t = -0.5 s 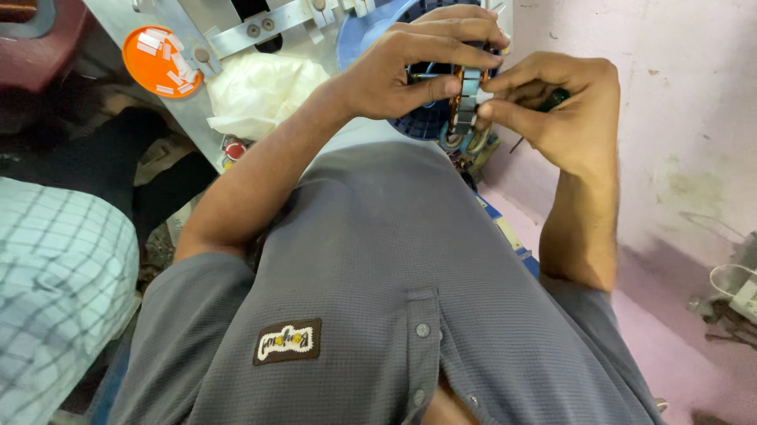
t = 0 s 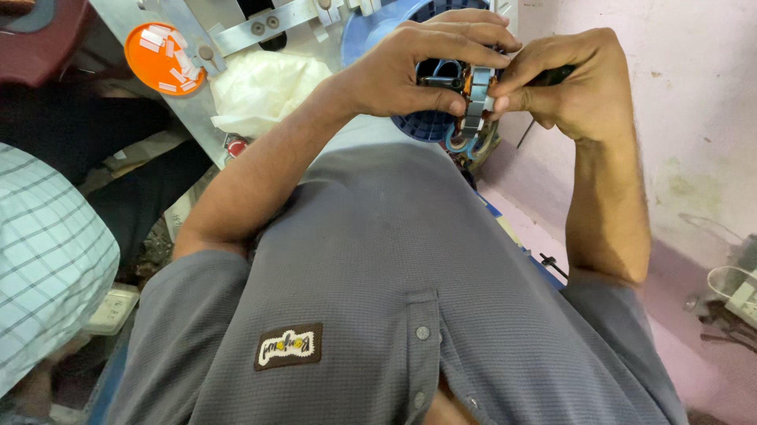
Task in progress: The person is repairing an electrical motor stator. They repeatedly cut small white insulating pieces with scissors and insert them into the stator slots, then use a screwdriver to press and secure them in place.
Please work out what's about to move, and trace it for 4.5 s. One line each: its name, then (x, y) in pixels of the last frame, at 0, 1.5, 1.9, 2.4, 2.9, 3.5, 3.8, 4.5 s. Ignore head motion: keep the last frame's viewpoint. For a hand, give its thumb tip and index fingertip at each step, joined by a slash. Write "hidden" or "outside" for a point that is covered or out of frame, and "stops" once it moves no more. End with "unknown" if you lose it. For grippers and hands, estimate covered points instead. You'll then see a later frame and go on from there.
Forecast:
copper-wound stator with shaft: (477, 97) (521, 58) (541, 58) (589, 50) (596, 94) (523, 91) (496, 85) (461, 105)
green-handled screwdriver: (546, 85) (555, 99) (561, 95) hidden hidden (523, 152) (541, 132) (581, 71)
blue-handled scissors: (468, 136) (468, 136) (468, 136) (468, 136) (468, 136) (468, 136) (468, 136) (578, 40)
left hand: (464, 120)/(501, 62) (491, 79)/(503, 25) (491, 89)/(505, 75) (507, 138)/(527, 130) (558, 177)/(581, 123) (547, 117)/(554, 96) (497, 104)/(511, 77) (446, 54)/(452, 61)
right hand: (496, 100)/(506, 87) (495, 121)/(552, 53) (498, 119)/(560, 48) (636, 106)/(607, 50) (612, 157)/(571, 72) (502, 148)/(506, 119) (513, 126)/(529, 106) (559, 51)/(565, 40)

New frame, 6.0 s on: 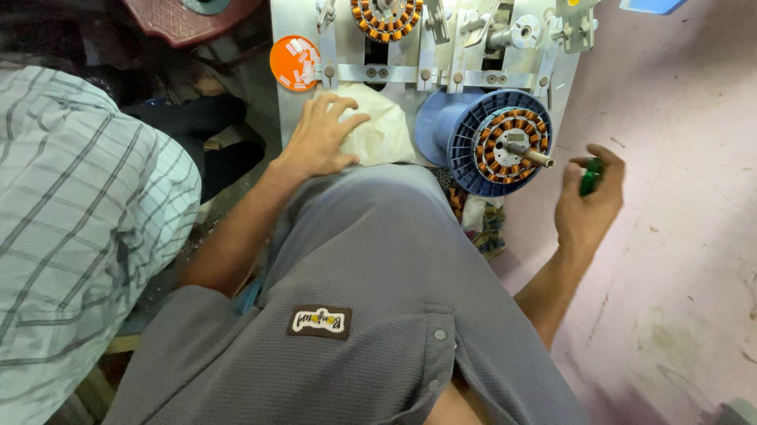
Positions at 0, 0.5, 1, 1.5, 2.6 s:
green-handled screwdriver: (590, 177) (542, 190) (598, 161) (456, 145) (420, 157)
left hand: (355, 159)/(365, 118) (376, 141)/(380, 129) (385, 149)/(376, 131) (476, 350)/(489, 339) (419, 351)/(470, 331)
right hand: (572, 170)/(588, 152) (553, 155)/(549, 152) (584, 148)/(600, 131) (436, 143)/(438, 127) (404, 150)/(397, 133)

